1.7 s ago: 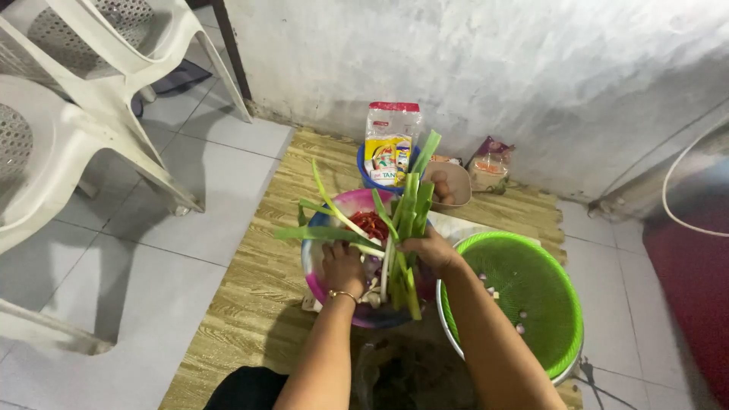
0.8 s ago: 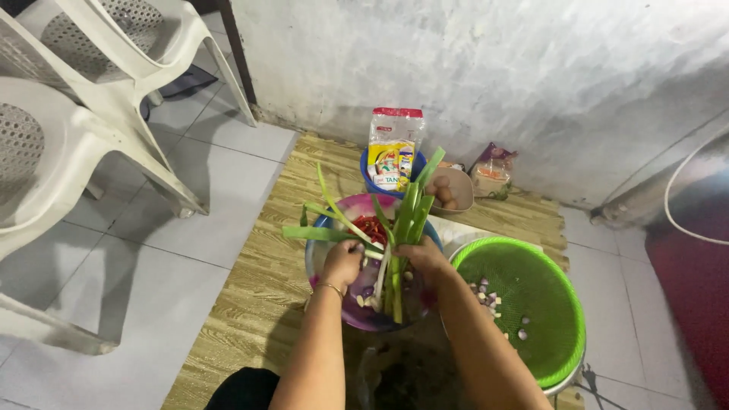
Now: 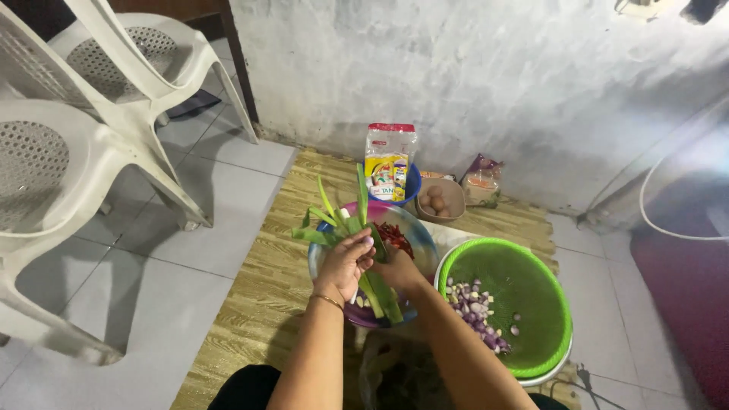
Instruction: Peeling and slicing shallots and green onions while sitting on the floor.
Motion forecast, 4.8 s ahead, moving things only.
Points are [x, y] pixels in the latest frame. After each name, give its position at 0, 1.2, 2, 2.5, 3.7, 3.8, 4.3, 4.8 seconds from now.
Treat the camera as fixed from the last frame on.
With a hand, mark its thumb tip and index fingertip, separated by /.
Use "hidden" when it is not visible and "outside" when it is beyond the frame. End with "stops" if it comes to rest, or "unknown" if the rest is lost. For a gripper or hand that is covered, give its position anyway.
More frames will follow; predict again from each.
purple-handled knife: hidden [490, 280] [486, 281] [492, 282] [492, 278] [493, 280] [505, 282] [489, 278]
purple shallot: [368, 241] [480, 274] [482, 279] [484, 281] [483, 284] [483, 285] [482, 278] [478, 278]
left hand: [370, 244]/[368, 231] [483, 278]/[477, 271] [486, 279]/[481, 276] [486, 282]/[480, 281] [488, 284]/[483, 284] [487, 284]/[482, 284] [481, 281]/[476, 273] [479, 276]/[473, 272]
right hand: [363, 264]/[382, 245] [497, 304]/[494, 272] [493, 300]/[487, 274] [498, 300]/[490, 277] [499, 292]/[486, 286] [501, 292]/[487, 285] [511, 294]/[496, 280] [498, 297]/[490, 275]

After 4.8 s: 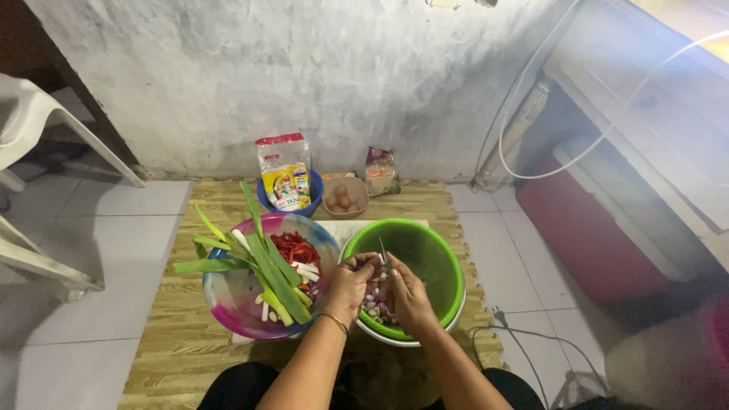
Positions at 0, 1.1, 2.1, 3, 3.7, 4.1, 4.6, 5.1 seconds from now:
left hand: [379, 258]/[375, 256] [384, 262]/[381, 262] [387, 265]/[382, 270] [380, 263]/[375, 272] [384, 262]/[376, 272] [384, 263]/[376, 274] [382, 261]/[375, 272] [383, 263]/[378, 264]
right hand: [396, 272]/[387, 254] [393, 270]/[384, 254] [390, 269]/[379, 269] [387, 279]/[378, 257] [385, 269]/[375, 267] [386, 269]/[377, 269] [397, 266]/[381, 263] [406, 262]/[393, 256]

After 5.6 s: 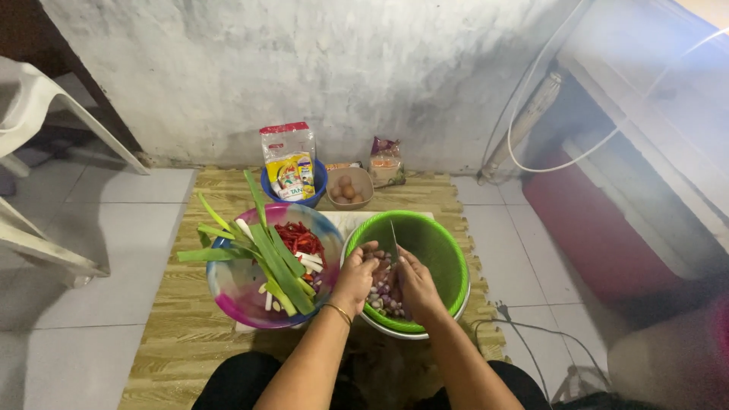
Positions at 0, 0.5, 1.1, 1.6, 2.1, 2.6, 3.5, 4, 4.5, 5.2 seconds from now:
purple-handled knife: [396, 247] [401, 242] [389, 250] [390, 246] [394, 249] [397, 246] [398, 249] [411, 249] [416, 245] [389, 252]
purple shallot: [378, 255] [383, 251] [387, 249] stops
left hand: [377, 261]/[377, 244] [393, 260]/[379, 241] [393, 254]/[383, 244] [395, 257]/[386, 248] [395, 258]/[389, 251] [397, 259]/[393, 253] [389, 262]/[388, 248] [391, 258]/[392, 251] [395, 260]/[394, 251] [393, 260]/[385, 250]
right hand: [403, 260]/[395, 247] [410, 258]/[398, 241] [401, 271]/[395, 245] [401, 266]/[392, 245] [402, 264]/[391, 250] [405, 260]/[395, 254] [410, 260]/[397, 252] [423, 253]/[407, 247] [424, 252]/[410, 250] [402, 270]/[393, 245]

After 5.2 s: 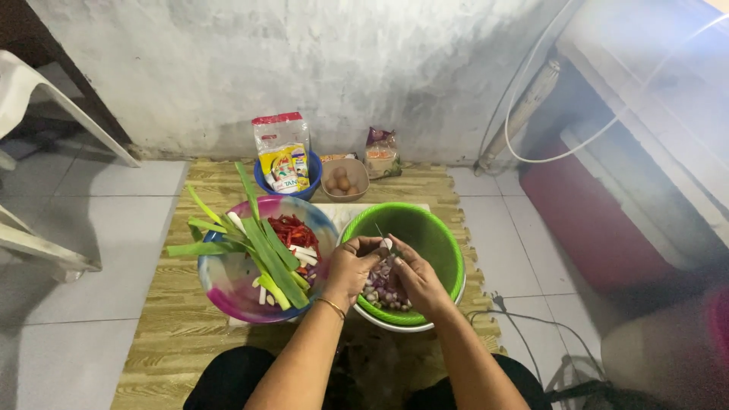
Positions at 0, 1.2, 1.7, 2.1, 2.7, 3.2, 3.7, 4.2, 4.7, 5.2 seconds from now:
bunch of green onions: [257, 246] [257, 246] [257, 246] [257, 246] [257, 246] [254, 240] [254, 237] [240, 243] [257, 226] [212, 243]
purple-handled knife: [386, 244] [391, 241] [409, 237] [414, 244] [407, 240] [392, 236] stops
left hand: [390, 252]/[382, 242] [393, 256]/[387, 250] [387, 242]/[392, 234] [383, 245]/[383, 236] [342, 240]/[335, 231] [291, 250]/[242, 254] [298, 266]/[246, 252] [281, 244]/[251, 246] [295, 235]/[264, 230] [248, 231]/[216, 240]
right hand: [399, 261]/[390, 237] [402, 254]/[390, 251] [424, 241]/[405, 230] [423, 246]/[410, 240] [416, 244]/[405, 232] [399, 244]/[388, 235] [395, 246]/[386, 239] stops

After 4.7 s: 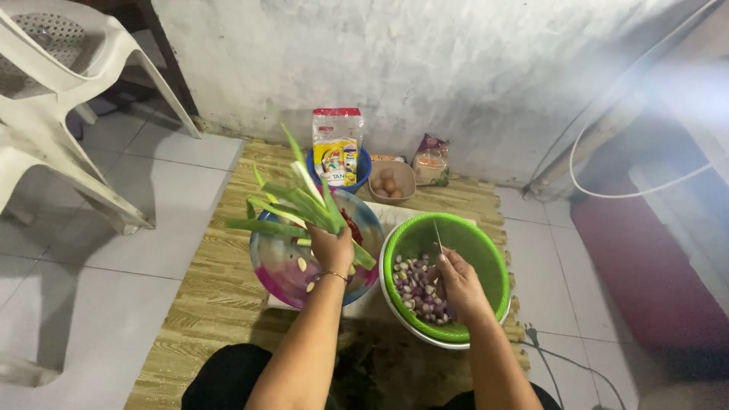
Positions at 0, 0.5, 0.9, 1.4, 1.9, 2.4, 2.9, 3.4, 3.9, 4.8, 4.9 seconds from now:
bunch of green onions: [312, 213] [266, 222] [288, 223] [301, 219] [303, 228] stops
left hand: [344, 228]/[314, 218] [299, 216]/[268, 220] [318, 214]/[302, 217] [332, 227]/[322, 230] [356, 276]/[356, 271] [361, 278]/[355, 267] [355, 276]/[350, 274] [342, 256]/[348, 254] [307, 216]/[304, 212] [316, 269]/[317, 274] [297, 256]/[299, 263]

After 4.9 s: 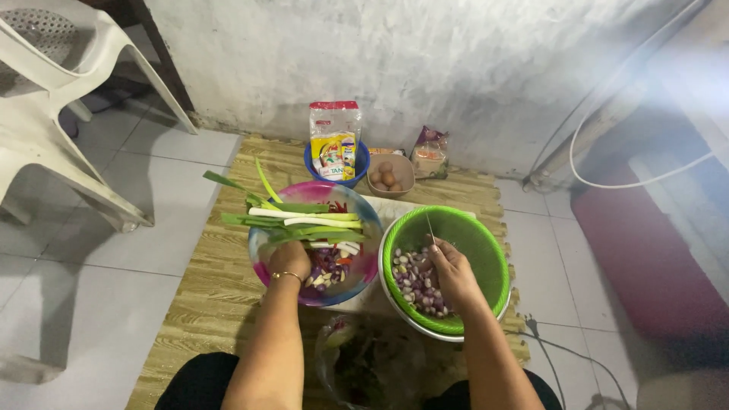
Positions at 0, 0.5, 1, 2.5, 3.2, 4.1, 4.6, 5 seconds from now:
purple-handled knife: [433, 238] [434, 239] [433, 241] [441, 236] [437, 244] [431, 250] stops
purple shallot: hidden hidden hidden [392, 236] [432, 243] stops
left hand: [296, 251]/[298, 258] [299, 256]/[303, 266] [306, 259]/[309, 266] [394, 242]/[391, 227] [435, 251]/[426, 238] [431, 251]/[426, 237] [433, 243]/[429, 233] [431, 244]/[425, 234]
right hand: [435, 249]/[427, 242] [437, 249]/[428, 241] [437, 250]/[429, 242] [449, 247]/[435, 234] [449, 265]/[439, 243] [441, 268]/[435, 239] stops

